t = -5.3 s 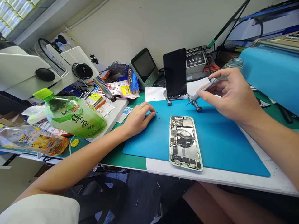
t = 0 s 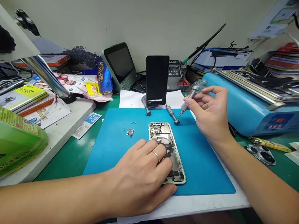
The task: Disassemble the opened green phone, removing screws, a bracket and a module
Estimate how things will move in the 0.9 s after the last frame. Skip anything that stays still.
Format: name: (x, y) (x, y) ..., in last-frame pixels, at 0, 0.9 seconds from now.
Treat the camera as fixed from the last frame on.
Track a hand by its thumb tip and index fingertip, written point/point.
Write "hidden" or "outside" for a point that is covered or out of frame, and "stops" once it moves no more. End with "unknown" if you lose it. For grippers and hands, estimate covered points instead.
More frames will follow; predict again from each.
left hand: (176, 184)/(166, 172) (176, 185)/(163, 180)
right hand: (186, 101)/(186, 91) (186, 114)/(192, 93)

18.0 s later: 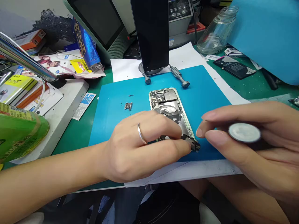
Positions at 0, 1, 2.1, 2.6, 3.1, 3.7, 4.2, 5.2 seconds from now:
silver precision screwdriver: (243, 133) (212, 123) (206, 121) hidden hidden (214, 106) (205, 118) (205, 119)
black and silver phone module: (191, 142) (191, 144) (188, 142) (181, 127) (180, 124) (191, 142) stops
left hand: (177, 140)/(190, 148) (183, 144)/(188, 150) (176, 139)/(185, 142) (173, 128)/(177, 129) (171, 125)/(176, 128) (188, 154)/(183, 156) (180, 146)/(179, 154) (181, 145)/(180, 155)
right hand: (207, 126)/(205, 115) (184, 129)/(182, 121) (182, 126)/(176, 117) unknown

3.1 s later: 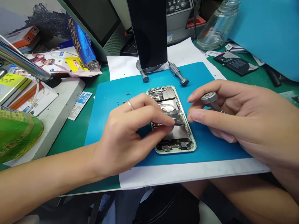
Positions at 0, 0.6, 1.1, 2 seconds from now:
silver precision screwdriver: hidden (215, 105) (205, 117) (204, 118)
black and silver phone module: (178, 123) (189, 143) stops
left hand: (168, 124)/(173, 127) (185, 157)/(181, 158) (178, 147)/(177, 156) (179, 146)/(178, 156)

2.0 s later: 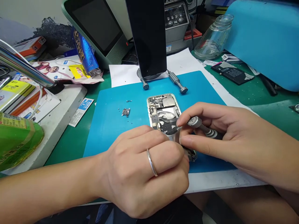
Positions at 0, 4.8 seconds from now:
silver precision screwdriver: (203, 128) (141, 126)
black and silver phone module: (188, 152) (127, 130)
right hand: (179, 136)/(174, 125) (126, 133)/(135, 126)

